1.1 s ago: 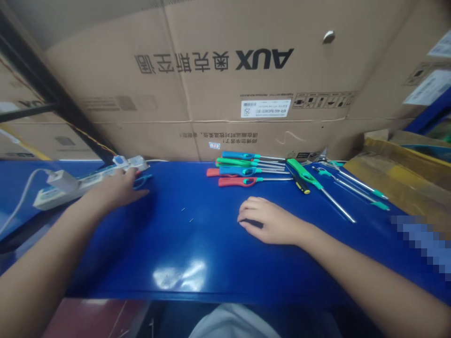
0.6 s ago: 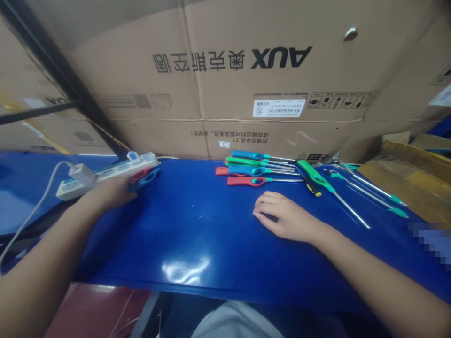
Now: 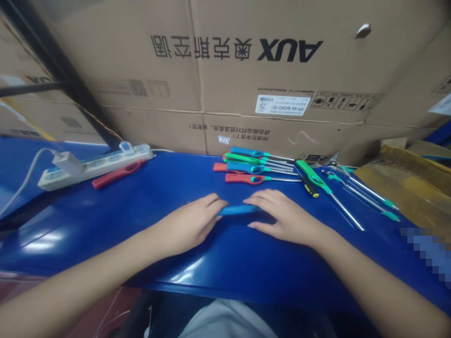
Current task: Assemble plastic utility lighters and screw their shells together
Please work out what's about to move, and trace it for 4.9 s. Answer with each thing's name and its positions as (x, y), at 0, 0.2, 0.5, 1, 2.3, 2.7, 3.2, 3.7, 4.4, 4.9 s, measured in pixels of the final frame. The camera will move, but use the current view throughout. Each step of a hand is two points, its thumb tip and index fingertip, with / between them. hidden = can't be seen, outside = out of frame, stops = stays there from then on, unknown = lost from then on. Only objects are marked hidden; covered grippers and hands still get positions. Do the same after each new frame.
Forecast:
blue lighter shell half: (234, 210) (236, 218) (247, 209) (253, 209) (251, 205) (264, 207) (257, 225) stops
blue lighter shell half: hidden hidden hidden hidden hidden (240, 203) (254, 202) stops
metal lighter nozzle tube with wires: (366, 199) (366, 199) (366, 199) (366, 199) (366, 199) (366, 199) (366, 199) (344, 178) (344, 182) (283, 205)
left hand: (219, 216)/(229, 209) (222, 230)/(230, 201) (204, 205)/(211, 189) (209, 198)/(213, 186) (245, 216)/(250, 199) (242, 212)/(250, 193) (244, 214)/(252, 204) (235, 214)/(246, 210) (241, 226)/(240, 218) (236, 217)/(238, 205)
right hand: (253, 223)/(244, 204) (262, 218)/(250, 216) (273, 213)/(270, 217) (273, 220)/(263, 208) (264, 215)/(271, 214) (272, 200)/(277, 205) (267, 215)/(272, 213) (339, 176)/(337, 177) (330, 170)/(337, 173) (271, 205)/(276, 204)

